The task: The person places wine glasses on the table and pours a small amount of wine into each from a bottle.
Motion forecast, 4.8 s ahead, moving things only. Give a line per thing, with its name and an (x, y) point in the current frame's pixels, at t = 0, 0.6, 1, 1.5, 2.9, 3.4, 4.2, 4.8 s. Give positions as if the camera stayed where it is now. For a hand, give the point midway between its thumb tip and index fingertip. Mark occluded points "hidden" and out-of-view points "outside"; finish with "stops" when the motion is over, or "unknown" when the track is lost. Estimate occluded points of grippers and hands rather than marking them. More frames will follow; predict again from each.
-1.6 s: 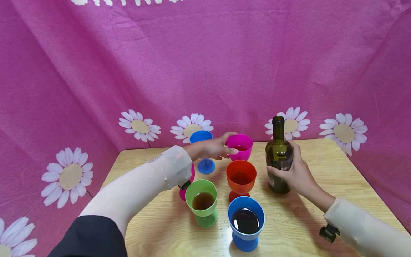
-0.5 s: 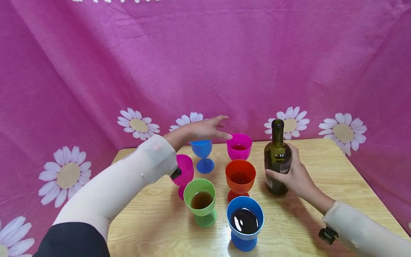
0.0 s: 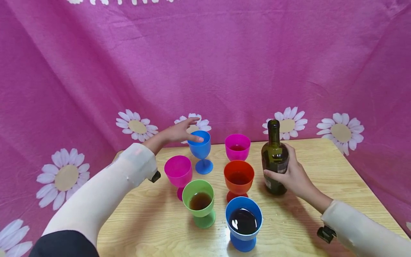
dark green glass wine bottle: (275, 162) (275, 162) (273, 162) (271, 156) (255, 128) stops
left hand: (204, 128) (202, 137) stops
right hand: (272, 155) (271, 155) (270, 155) (266, 149) (245, 129) (245, 133) stops

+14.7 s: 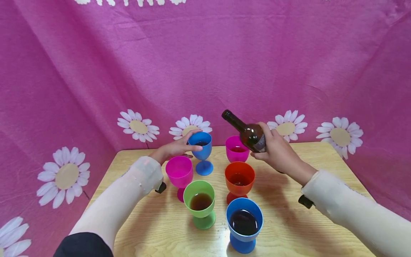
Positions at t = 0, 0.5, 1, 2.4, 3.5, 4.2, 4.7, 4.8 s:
dark green glass wine bottle: (259, 143) (265, 154) (270, 165) (272, 166) (266, 155) (249, 146) (237, 144) (236, 145)
left hand: (203, 138) (203, 138) (203, 137) (187, 163) stops
right hand: (253, 140) (260, 148) (266, 157) (268, 160) (261, 152) (240, 145) (228, 146) (227, 147)

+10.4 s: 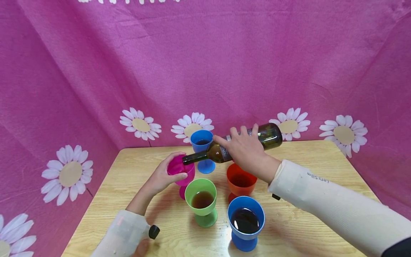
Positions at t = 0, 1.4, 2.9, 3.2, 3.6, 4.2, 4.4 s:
dark green glass wine bottle: (236, 146) (236, 146) (236, 146) (239, 146) (247, 146) (260, 149) (266, 152)
right hand: (226, 146) (226, 147) (227, 147) (229, 146) (239, 145) (254, 147) (262, 147)

